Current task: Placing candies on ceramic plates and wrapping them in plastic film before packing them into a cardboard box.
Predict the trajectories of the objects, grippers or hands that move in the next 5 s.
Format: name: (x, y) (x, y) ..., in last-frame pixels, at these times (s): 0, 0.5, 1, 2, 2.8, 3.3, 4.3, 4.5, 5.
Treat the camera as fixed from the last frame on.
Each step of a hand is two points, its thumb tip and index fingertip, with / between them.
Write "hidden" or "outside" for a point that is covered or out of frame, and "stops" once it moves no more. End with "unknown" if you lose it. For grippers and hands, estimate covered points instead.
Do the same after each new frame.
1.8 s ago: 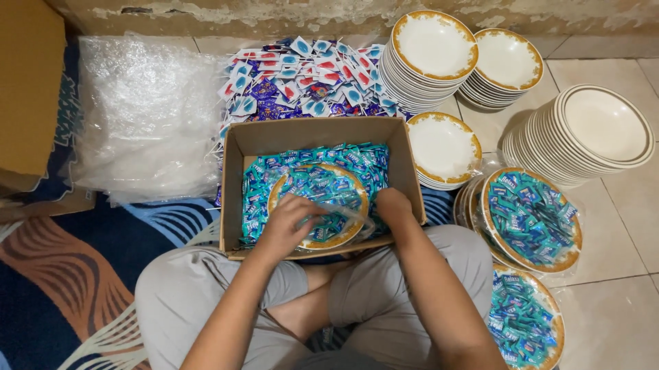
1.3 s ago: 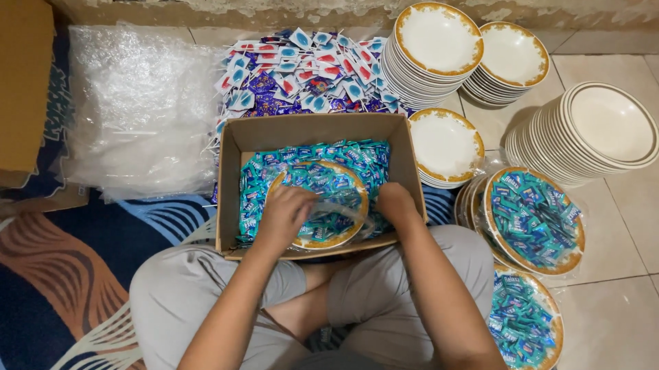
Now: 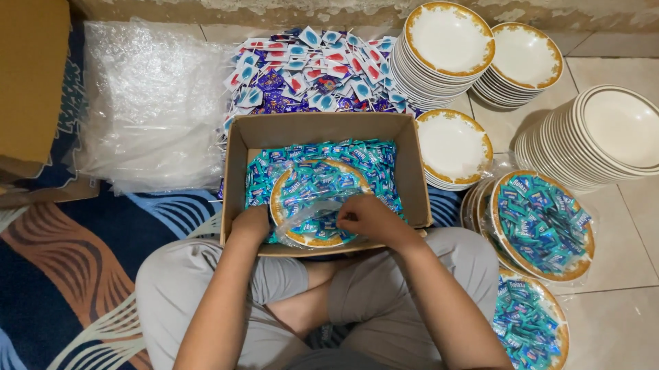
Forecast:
gold-rimmed plate of teal candies: (320, 202) (320, 202) (320, 202) (320, 202) (320, 202) (334, 207) (323, 216) (322, 216) (314, 214)
clear plastic bag: (321, 207) (323, 207) (325, 206) (325, 209) (324, 206) (336, 206) (324, 232) (323, 232) (317, 234)
left hand: (264, 221)/(265, 213) (265, 219)/(266, 213) (266, 218)/(268, 218) (289, 211)/(289, 199) (282, 227)/(287, 222) (302, 236)/(297, 234) (273, 286)/(276, 271) (272, 281)/(267, 278) (267, 286)/(273, 269)
right hand: (339, 225)/(339, 222) (364, 194)/(360, 191) (380, 204)/(378, 198) (380, 207)/(375, 197) (373, 222)/(368, 215) (375, 214)/(384, 212) (384, 256)/(381, 251) (384, 265)/(388, 265) (380, 255)/(375, 245)

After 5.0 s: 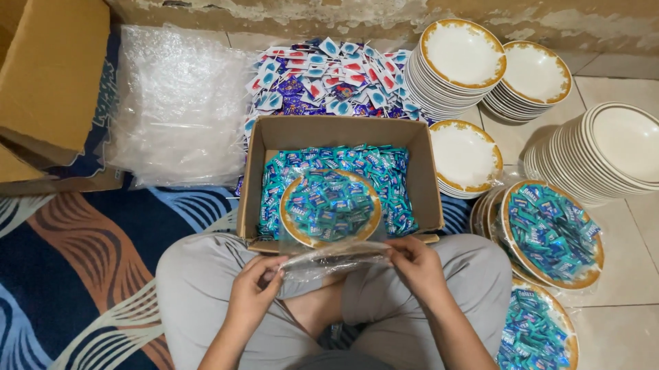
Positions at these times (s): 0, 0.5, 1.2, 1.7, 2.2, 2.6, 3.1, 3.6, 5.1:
gold-rimmed plate of teal candies: (331, 210) (332, 220) (333, 219) (331, 217) (333, 217) (335, 218) (335, 218) (334, 203) (357, 179)
clear plastic bag: (332, 231) (335, 239) (337, 243) (336, 245) (339, 251) (342, 256) (342, 256) (334, 238) (355, 203)
left hand: (282, 278)/(288, 262) (283, 286)/(285, 278) (282, 293)/(295, 275) (280, 306)/(288, 297) (281, 316)/(292, 312) (280, 322)/(292, 316) (268, 233)/(275, 226) (303, 203)/(286, 189) (304, 211)/(298, 206)
right hand: (392, 254)/(387, 245) (399, 272)/(399, 269) (405, 278)/(408, 270) (404, 282)/(406, 276) (410, 286)/(417, 293) (418, 296)/(414, 272) (454, 215)/(446, 211) (363, 190)/(370, 195) (416, 170)/(402, 177)

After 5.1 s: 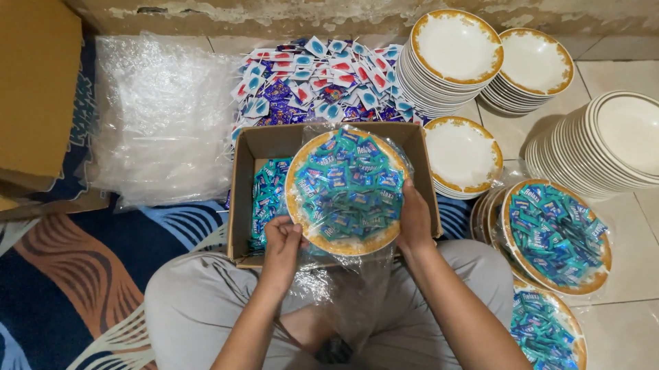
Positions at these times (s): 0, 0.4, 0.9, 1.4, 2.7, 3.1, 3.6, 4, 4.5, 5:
gold-rimmed plate of teal candies: (348, 191) (345, 199) (332, 211) (302, 197) (355, 227) (350, 233) (501, 301) (567, 356) (556, 333) (558, 330)
clear plastic bag: (348, 216) (346, 218) (333, 216) (303, 203) (351, 221) (346, 226) (499, 294) (567, 352) (555, 330) (558, 329)
left hand: (295, 226)/(288, 220) (290, 217)/(306, 210) (267, 214)/(288, 205) (247, 229)/(260, 205) (288, 245)/(313, 224) (275, 243)/(296, 217) (446, 260)/(459, 261) (517, 324)/(520, 305) (562, 319)/(517, 281) (530, 315)/(524, 304)
right hand: (411, 178)/(397, 185) (413, 179)/(397, 185) (414, 175)/(395, 167) (367, 263)/(365, 230) (406, 259)/(390, 232) (423, 265)/(398, 244) (568, 332)/(540, 312) outside (596, 358)/(613, 357) outside

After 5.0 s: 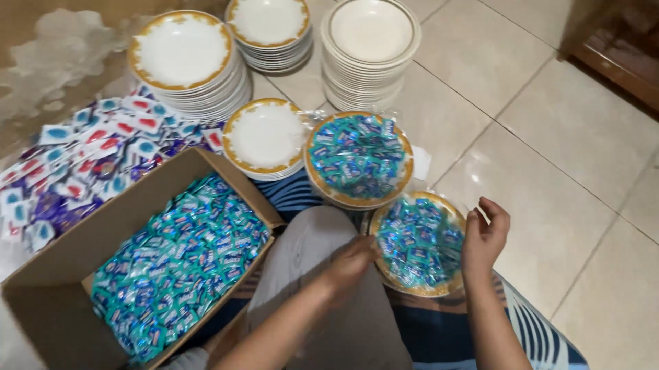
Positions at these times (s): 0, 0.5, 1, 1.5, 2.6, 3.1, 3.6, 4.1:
empty white gold-rimmed plate: (266, 136) (266, 136) (268, 137) (269, 142) (162, 256) (188, 266) (155, 283) (155, 283)
left hand: (376, 253)/(378, 241) (224, 121)/(221, 112) (248, 133)/(236, 125) (244, 137)/(228, 134) (109, 287)/(97, 283) (136, 292)/(130, 286) outside outside
right hand: (474, 214)/(483, 201) (263, 110)/(287, 102) (277, 131)/(308, 134) (281, 131)/(305, 126) (201, 208)/(205, 191) (207, 234)/(213, 215) (46, 338)/(27, 310) (16, 362)/outside

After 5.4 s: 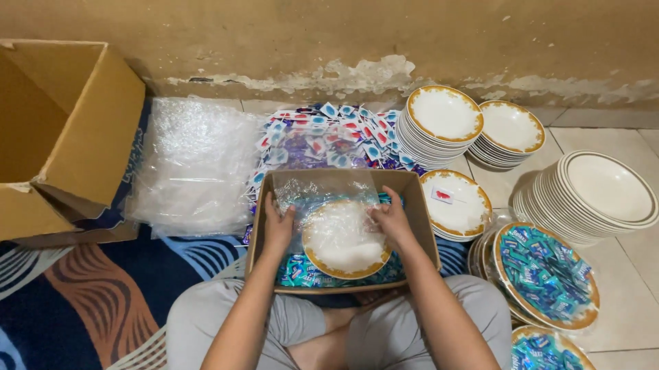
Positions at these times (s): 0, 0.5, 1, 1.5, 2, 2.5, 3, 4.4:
empty white gold-rimmed plate: (347, 238) (347, 238) (340, 237) (339, 280) (336, 304) (336, 261) (344, 237) (342, 220)
clear plastic bag: (325, 190) (335, 186) (318, 187) (314, 187) (316, 188) (323, 184) (332, 187) (339, 202)
left hand: (294, 206)/(269, 193) (304, 240)/(302, 207) (276, 214)/(280, 200) (276, 213)/(269, 194) (276, 215)/(269, 195) (282, 219)/(267, 194) (297, 224)/(283, 204) (294, 248)/(296, 239)
right hand: (370, 211)/(387, 189) (388, 198)/(392, 187) (371, 220)/(376, 217) (372, 242)/(372, 224) (359, 252)/(356, 230) (375, 229)/(370, 217) (391, 221)/(389, 219) (392, 218)/(391, 235)

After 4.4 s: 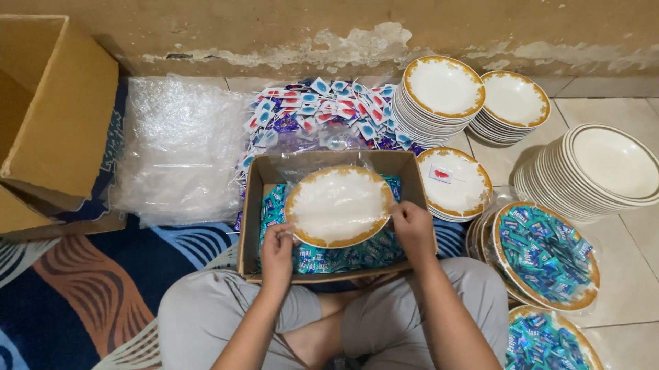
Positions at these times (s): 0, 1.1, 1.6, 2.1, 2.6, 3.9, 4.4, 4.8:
empty white gold-rimmed plate: (339, 207) (334, 254) (336, 246) (331, 252) (334, 253) (330, 253) (336, 246) (334, 244)
clear plastic bag: (336, 188) (338, 273) (339, 270) (338, 272) (340, 275) (334, 271) (336, 264) (336, 262)
left hand: (289, 236)/(291, 226) (276, 294)/(278, 279) (289, 305)/(291, 313) (278, 277)/(282, 267) (285, 303)/(272, 286) (285, 278)/(287, 263) (308, 297)/(291, 268) (290, 281)/(293, 268)
right hand: (391, 203)/(390, 221) (403, 277)/(400, 264) (415, 272)/(404, 273) (408, 263)/(401, 254) (427, 265)/(430, 249) (398, 272)/(397, 260) (392, 280)/(394, 258) (392, 283)/(390, 267)

